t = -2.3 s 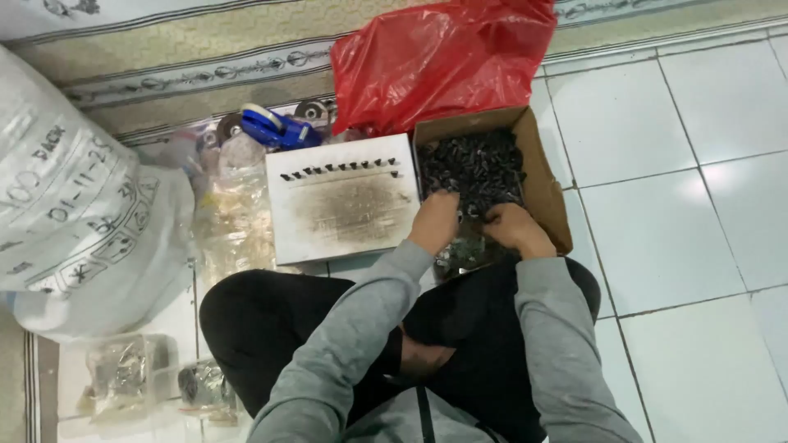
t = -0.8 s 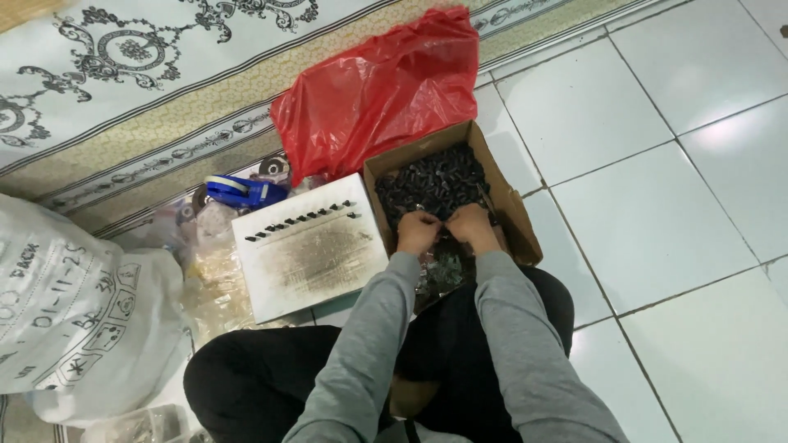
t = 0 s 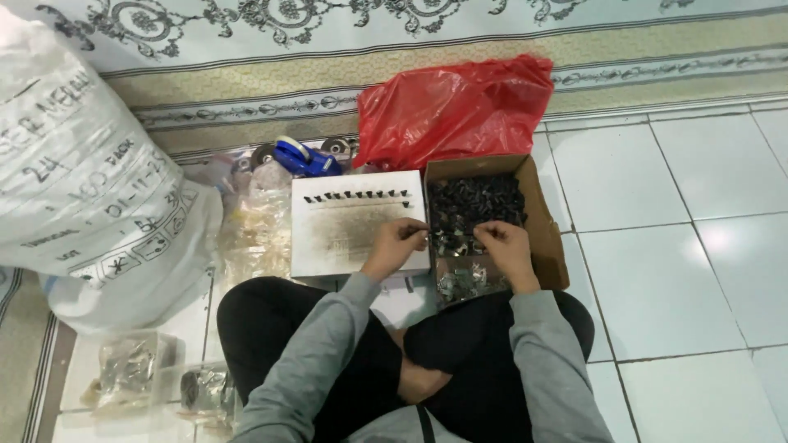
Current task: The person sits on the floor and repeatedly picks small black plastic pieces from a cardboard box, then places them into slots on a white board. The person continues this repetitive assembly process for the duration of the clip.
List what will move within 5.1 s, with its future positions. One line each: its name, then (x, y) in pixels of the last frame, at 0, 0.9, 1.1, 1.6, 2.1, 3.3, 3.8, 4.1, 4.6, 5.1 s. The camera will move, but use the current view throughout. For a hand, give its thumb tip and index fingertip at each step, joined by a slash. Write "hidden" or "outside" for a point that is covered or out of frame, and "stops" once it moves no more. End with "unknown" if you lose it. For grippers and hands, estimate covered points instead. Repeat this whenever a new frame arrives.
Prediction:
small black plastic piece: (427, 229) (362, 243) (360, 243) (361, 243) (391, 209) (396, 201) stops
left hand: (426, 234)/(427, 228) (360, 243)/(363, 235) (358, 242)/(362, 234) (358, 243)/(361, 235) (355, 231)/(354, 221) (359, 233)/(362, 227) (442, 240)/(446, 235) (462, 211)/(462, 211) (461, 217)/(464, 212) (475, 232)/(474, 225)
right hand: (475, 231)/(478, 231) (366, 243)/(367, 244) (365, 243)/(365, 244) (363, 243)/(361, 246) (396, 215)/(395, 209) (444, 199)/(446, 192) (484, 247)/(488, 240) (485, 244)/(488, 236) (474, 228)/(483, 225) (488, 224)/(487, 224)

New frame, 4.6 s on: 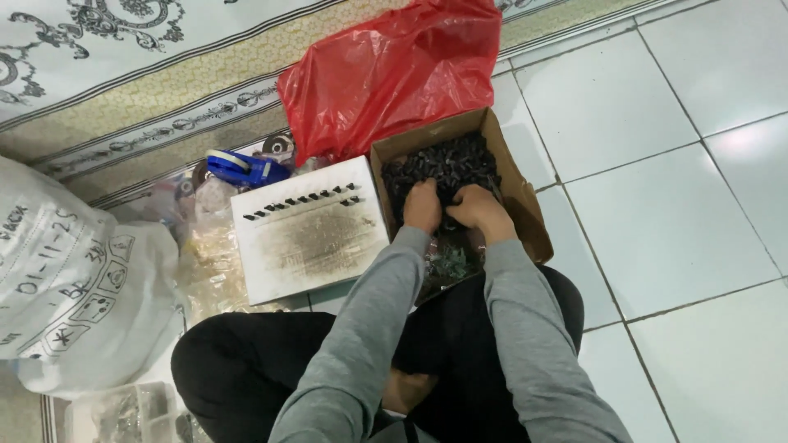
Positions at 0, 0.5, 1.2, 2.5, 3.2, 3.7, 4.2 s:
small black plastic piece: hidden hidden hidden (338, 243) (330, 220) (347, 199) (352, 198)
left hand: (429, 198)/(432, 190) (447, 211)/(445, 202) (453, 221)/(454, 215) (330, 246)/(337, 238) (311, 229)/(318, 216) (309, 241)/(315, 222) (312, 242)/(317, 225)
right hand: (444, 208)/(456, 200) (457, 201)/(458, 199) (468, 213)/(472, 221) (347, 241)/(348, 239) (345, 217)/(345, 210) (353, 198)/(352, 194) (352, 198)/(347, 190)

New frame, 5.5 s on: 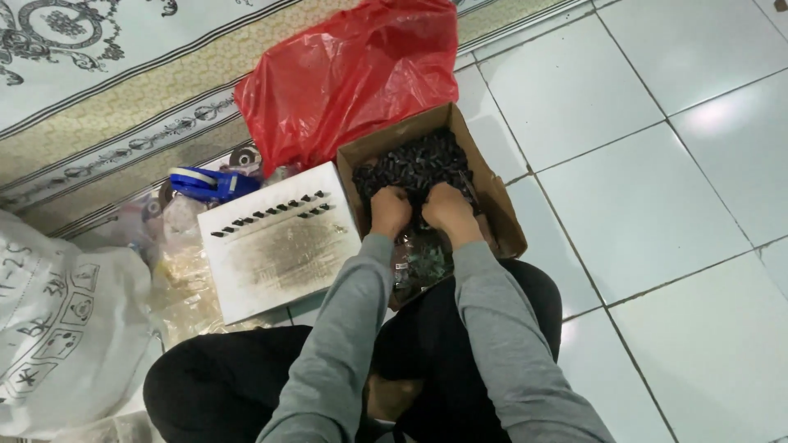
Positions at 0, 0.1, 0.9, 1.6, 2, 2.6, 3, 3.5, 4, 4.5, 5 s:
small black plastic piece: hidden hidden hidden (345, 237) (265, 274) (264, 272) (279, 269) (305, 216) stops
left hand: (403, 200)/(405, 201) (419, 198)/(418, 197) (418, 200)/(425, 216) (339, 236)/(345, 228) (260, 278)/(267, 264) (262, 272)/(267, 260) (277, 272)/(280, 259) (299, 272)/(303, 255) (280, 284)/(287, 264) (288, 277)/(293, 260) (353, 255)/(358, 238)
right hand: (426, 206)/(430, 206) (424, 199)/(428, 200) (430, 199)/(441, 202) (394, 212)/(396, 216) (297, 267)/(294, 269) (267, 272)/(266, 274) (284, 267)/(285, 265) (311, 217)/(308, 211) (313, 214)/(311, 209) (312, 215)/(306, 205) (441, 252)/(450, 239)

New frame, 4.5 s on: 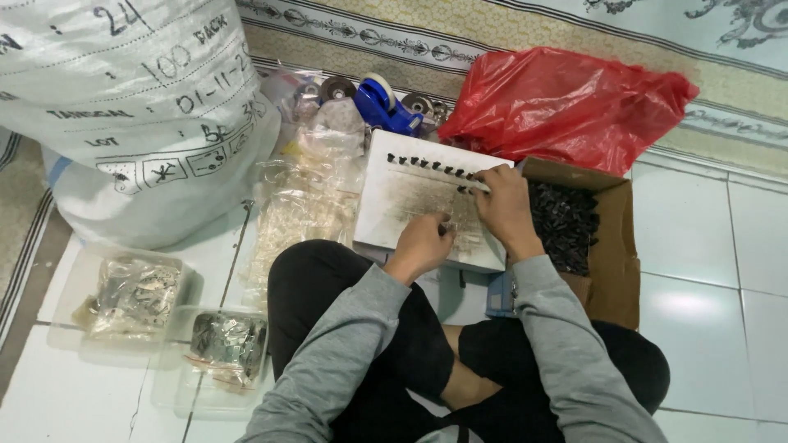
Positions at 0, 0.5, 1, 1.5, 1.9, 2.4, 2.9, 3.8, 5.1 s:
small black plastic piece: hidden hidden hidden hidden hidden (540, 247) (502, 245) (507, 240) (458, 186)
left hand: (449, 230)/(446, 217) (519, 246)/(523, 235) (521, 215)/(518, 214) (536, 235)/(537, 232) (539, 246)/(537, 245) (545, 250)/(546, 250) (509, 251)/(507, 239) (512, 241)/(513, 237) (447, 201)/(453, 189)
right hand: (475, 190)/(476, 179) (547, 283)/(552, 277) (542, 261)/(537, 255) (554, 240)/(544, 244) (548, 252)/(539, 256) (551, 249)/(544, 251) (511, 246)/(508, 244) (514, 243)/(513, 241) (462, 192)/(463, 186)

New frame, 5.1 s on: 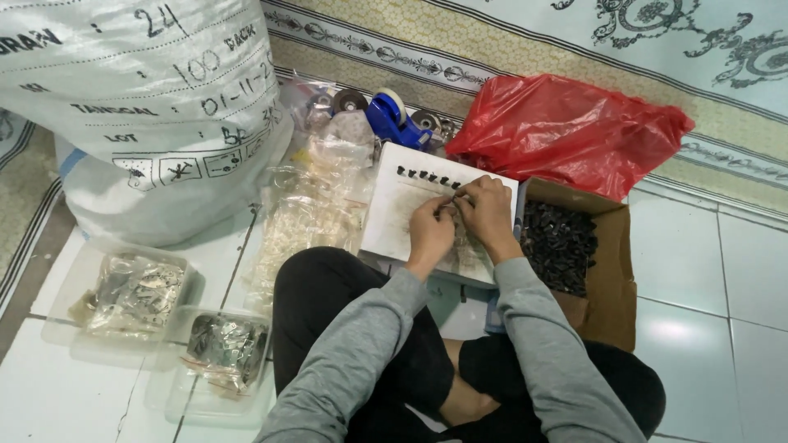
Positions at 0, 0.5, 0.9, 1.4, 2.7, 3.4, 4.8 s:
left hand: (444, 209)/(450, 199) (442, 209)/(449, 200) (443, 207)/(450, 199) (463, 209)/(463, 198) (551, 234)/(550, 232) (548, 253)/(545, 250) (469, 226)/(473, 216)
right hand: (458, 203)/(459, 197) (459, 204)/(460, 198) (460, 205)/(460, 197) (517, 218)/(519, 210) (562, 258)/(555, 257) (552, 260)/(545, 262) (476, 227)/(474, 228)

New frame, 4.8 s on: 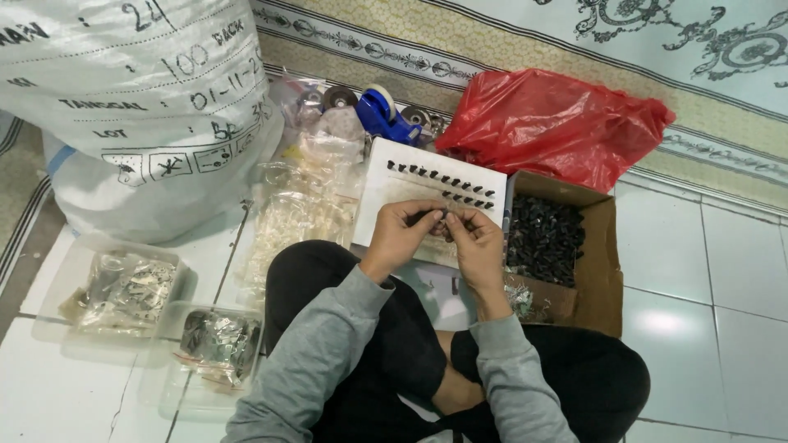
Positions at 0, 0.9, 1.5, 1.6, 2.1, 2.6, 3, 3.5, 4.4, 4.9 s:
small black plastic piece: (445, 213) (441, 189) stops
left hand: (440, 213)/(444, 204) (428, 190)/(433, 179) (419, 199)/(425, 190) (421, 198)/(425, 190) (423, 197)/(426, 190) (423, 196)/(426, 189) (434, 200)/(434, 191) (531, 251)/(532, 242) (541, 226)/(544, 226) (549, 230)/(550, 230)
right hand: (447, 214)/(445, 215) (445, 192)/(448, 185) (444, 195)/(443, 190) (443, 195)/(443, 191) (442, 196)/(442, 190) (441, 196)/(440, 190) (451, 202)/(450, 195) (537, 243)/(538, 238) (554, 233)/(544, 238) (554, 232)/(550, 230)

